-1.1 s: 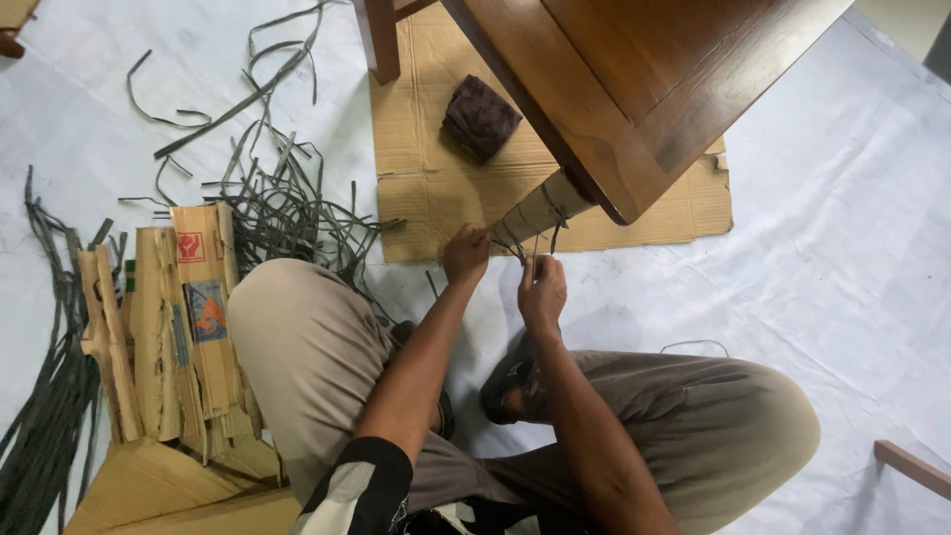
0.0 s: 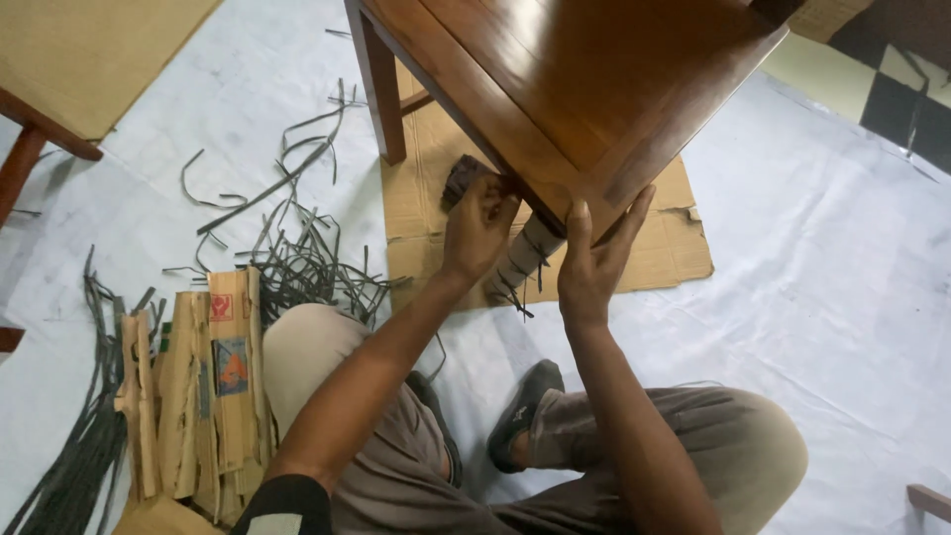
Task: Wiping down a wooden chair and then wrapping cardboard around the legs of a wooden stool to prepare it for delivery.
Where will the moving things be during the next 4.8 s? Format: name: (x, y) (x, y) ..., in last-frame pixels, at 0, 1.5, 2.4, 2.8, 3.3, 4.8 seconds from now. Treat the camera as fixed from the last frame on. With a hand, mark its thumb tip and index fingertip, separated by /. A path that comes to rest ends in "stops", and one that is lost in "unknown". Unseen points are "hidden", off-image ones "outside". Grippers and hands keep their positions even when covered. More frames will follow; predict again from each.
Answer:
brown wooden chair: (557, 82) (630, 103) (649, 106) (714, 121) (734, 147) (694, 163)
folded cardboard strip with red and blue print: (230, 364) (230, 364) (230, 364) (230, 364) (230, 364) (192, 392)
large flat cardboard sheet: (535, 208) (537, 249) (535, 236) (534, 209) (545, 204) (522, 210)
black tie strap: (513, 294) (652, 301) hidden hidden hidden hidden
left hand: (518, 193)/(516, 192) (467, 144)/(465, 163) (482, 124)/(481, 97) (579, 218)/(561, 137) (621, 279)/(606, 196) (282, 366)/(281, 366)
right hand: (581, 210)/(655, 188) (824, 221)/(836, 179) (673, 213)/(778, 182) (796, 209)/(887, 186) (782, 238)/(811, 218) (414, 387)/(419, 379)

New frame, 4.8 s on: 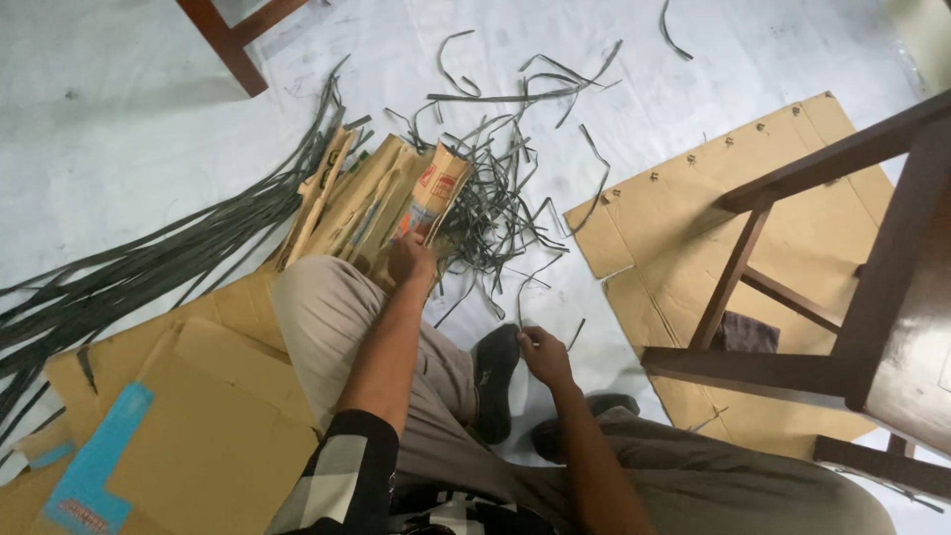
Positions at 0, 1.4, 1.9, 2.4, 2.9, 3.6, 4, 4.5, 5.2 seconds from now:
folded cardboard strip with red and blue print: (423, 211) (625, 355) (608, 357) (647, 370) (746, 374) (759, 322) (741, 335) (736, 341) (706, 349)
right hand: (522, 335)/(524, 332) (640, 321)/(643, 326) (618, 324)/(621, 327) (637, 334)/(652, 350) (684, 357)/(734, 369) (745, 342)/(804, 344) (723, 339)/(777, 344) (719, 346)/(773, 355) (667, 348)/(730, 385)

